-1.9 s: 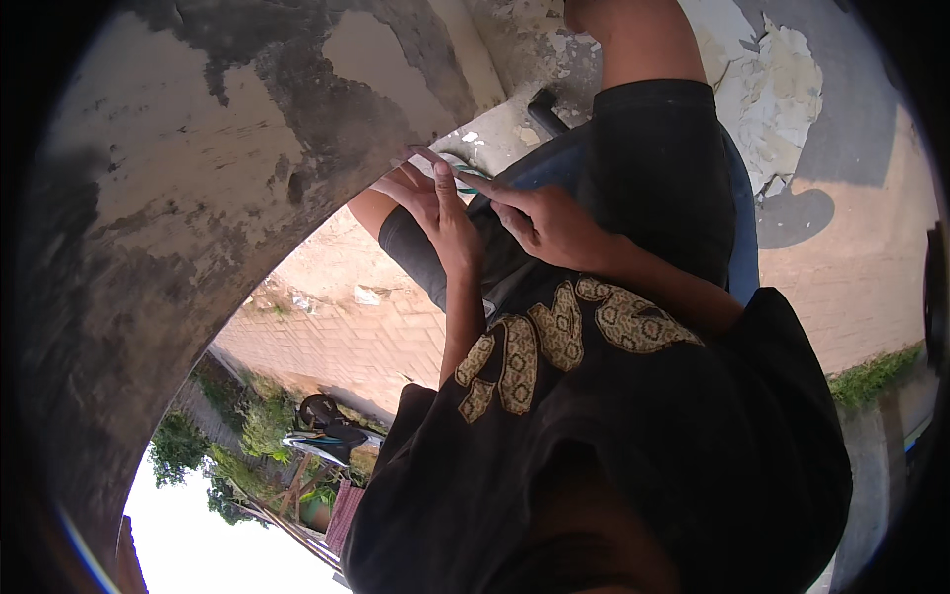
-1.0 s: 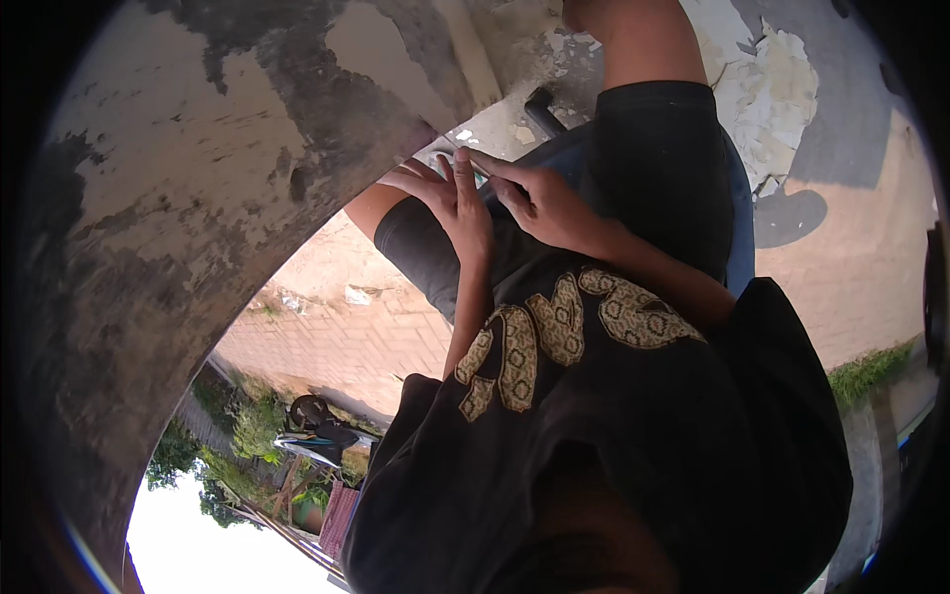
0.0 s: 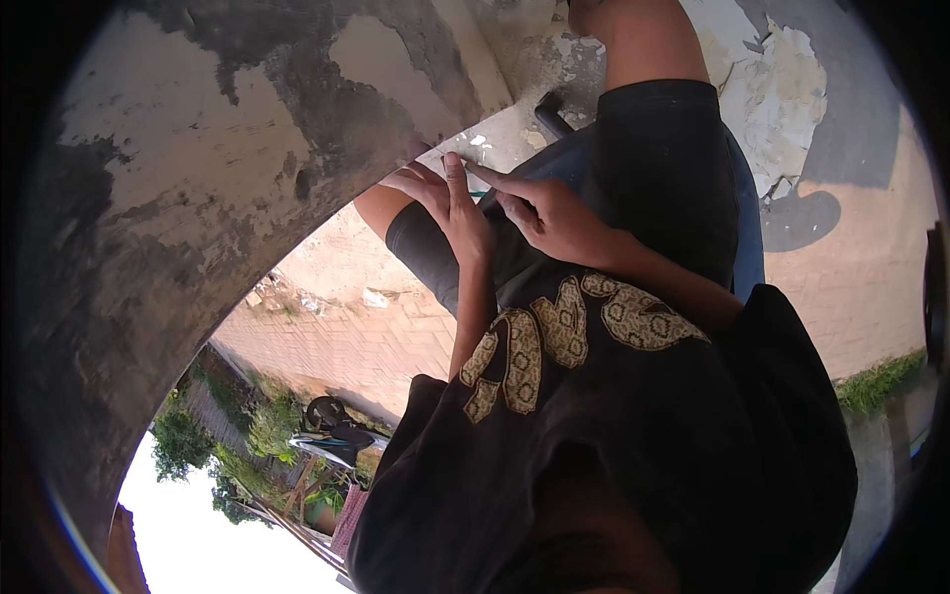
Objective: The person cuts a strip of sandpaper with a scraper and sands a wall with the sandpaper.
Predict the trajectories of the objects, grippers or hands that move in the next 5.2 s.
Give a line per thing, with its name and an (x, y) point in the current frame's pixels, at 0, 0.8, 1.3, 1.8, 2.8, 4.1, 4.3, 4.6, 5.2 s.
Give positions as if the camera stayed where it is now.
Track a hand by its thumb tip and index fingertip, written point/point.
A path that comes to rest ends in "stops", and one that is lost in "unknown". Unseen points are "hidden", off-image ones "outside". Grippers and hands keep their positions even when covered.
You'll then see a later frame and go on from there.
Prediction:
folded pink sandpaper strip: (444, 157) (438, 154) (435, 149) (448, 142) (438, 144) (440, 138) (440, 138) (435, 136) (415, 129)
left hand: (451, 155)/(373, 158) (451, 158)/(384, 155) (452, 160)/(378, 159) (453, 157)/(378, 158) (437, 155)/(402, 147) (435, 149)/(410, 136) (438, 147)/(413, 133) (419, 156)/(411, 139) (415, 133)/(380, 137)
right hand: (500, 203)/(471, 164) (499, 207)/(472, 170) (503, 200)/(474, 164) (492, 186)/(463, 148) (495, 185)/(465, 155) (492, 181)/(459, 147) (492, 177)/(459, 142) (487, 173)/(455, 139) (487, 186)/(447, 143)

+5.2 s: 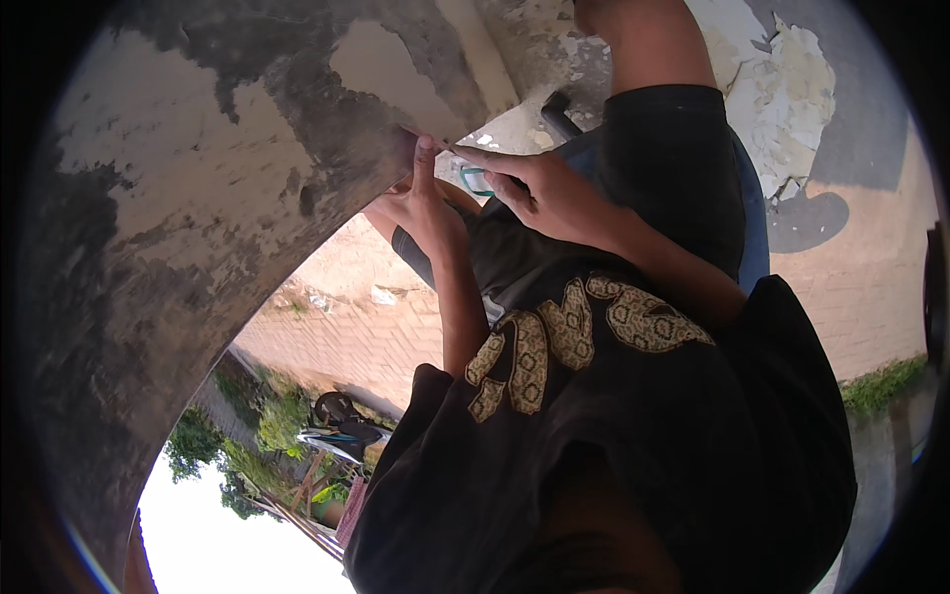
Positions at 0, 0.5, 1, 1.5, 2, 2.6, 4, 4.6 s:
folded pink sandpaper strip: (423, 137) (423, 134) (427, 137) (417, 116) (416, 131) (413, 128) (383, 111) (386, 103)
left hand: (423, 141)/(388, 143) (415, 133)/(402, 125) (416, 135)/(401, 131) (424, 127)/(396, 122) (419, 134)/(397, 130) (419, 133)/(402, 129) (391, 137)/(362, 137) (391, 131)/(383, 133)
right hand: (496, 193)/(456, 151) (485, 177)/(448, 141) (485, 178)/(449, 140) (483, 165)/(444, 131) (484, 178)/(446, 141) (482, 180)/(439, 139) (459, 160)/(426, 119) (461, 149)/(426, 119)

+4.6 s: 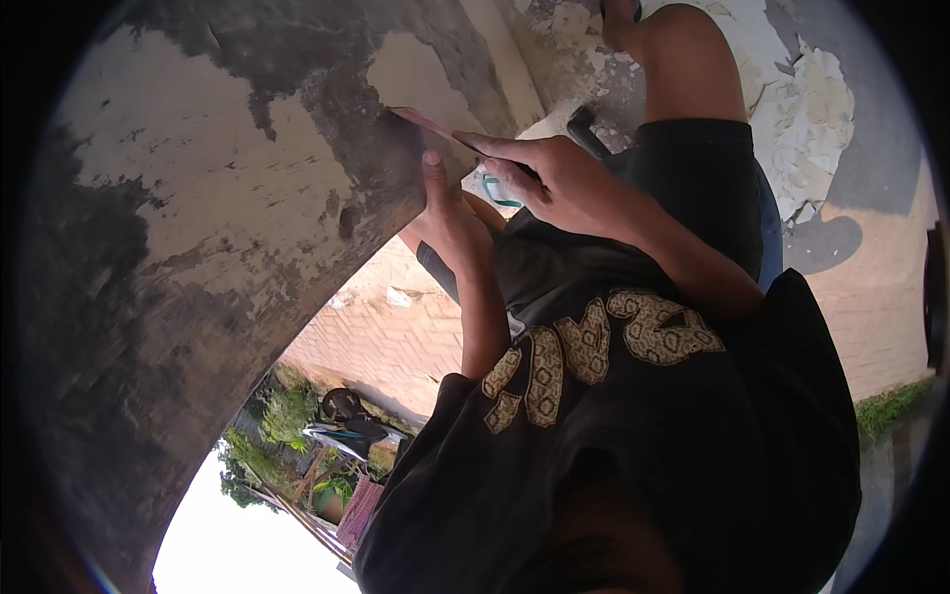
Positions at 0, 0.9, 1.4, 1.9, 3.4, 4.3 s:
folded pink sandpaper strip: (420, 120) (415, 68) (432, 104) (441, 110) (424, 117) (424, 108)
left hand: (425, 150)/(414, 148) (253, 400)/(194, 400) (266, 400)/(194, 389) (316, 404)/(195, 435) (264, 403)/(198, 384) (271, 407)/(199, 368)
right hand: (492, 172)/(460, 139) (452, 91)/(446, 74) (461, 119)/(438, 98) stops

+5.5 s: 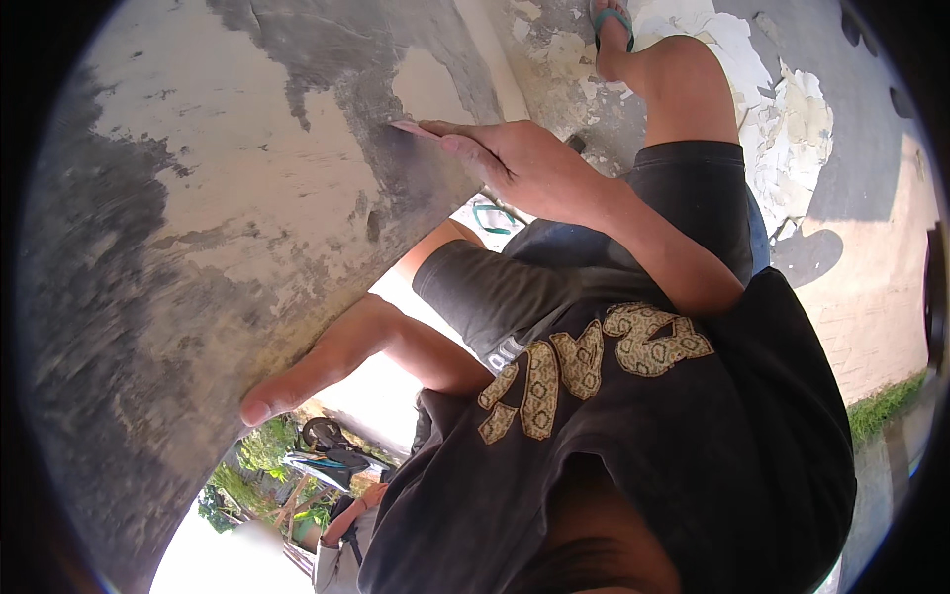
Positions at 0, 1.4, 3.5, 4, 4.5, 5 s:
folded pink sandpaper strip: (414, 129) (414, 119) (410, 118) (422, 112) (414, 100) (421, 114)
left hand: (258, 422)/(183, 434) (246, 412)/(183, 398) (253, 417)/(181, 418) (273, 415)/(175, 425) unknown
right hand: (447, 139)/(429, 126) (447, 133)/(422, 121) (447, 128)/(419, 120) (444, 132)/(420, 122) (446, 119)/(418, 108) (449, 124)/(432, 121)

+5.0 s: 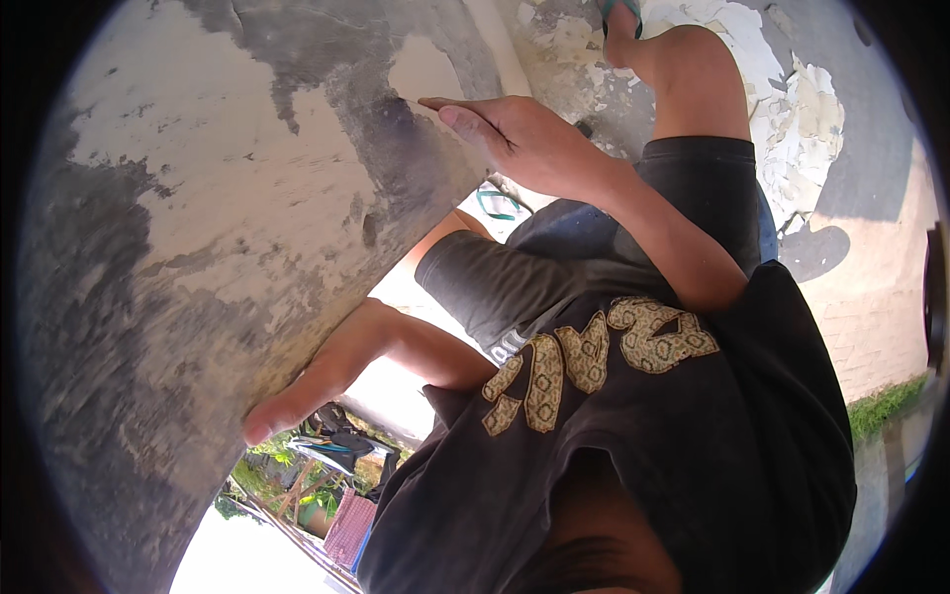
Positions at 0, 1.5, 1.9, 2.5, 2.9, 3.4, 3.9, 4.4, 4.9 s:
folded pink sandpaper strip: (420, 108) (399, 109) (403, 108) (410, 125) (411, 126) (407, 120) (402, 111) stops
right hand: (449, 120)/(432, 115) (432, 126)/(422, 125) (435, 129)/(422, 121) (432, 143)/(418, 134) (434, 137)/(423, 131) (429, 133)/(417, 131) (436, 126)/(419, 116) (431, 129)/(414, 121) (435, 133)/(425, 122)

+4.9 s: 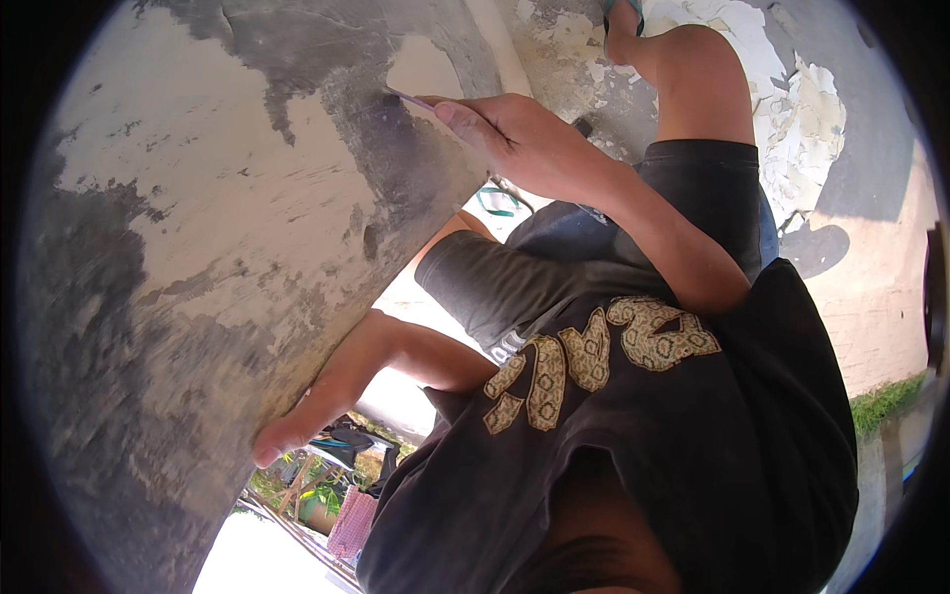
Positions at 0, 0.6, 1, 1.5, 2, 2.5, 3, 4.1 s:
right hand: (447, 122)/(436, 112) (438, 108)/(424, 100) (445, 117)/(417, 102) (445, 118)/(418, 113) (452, 115)/(428, 108) (445, 103)/(421, 95) (439, 119)/(414, 109) (437, 129)/(417, 121)

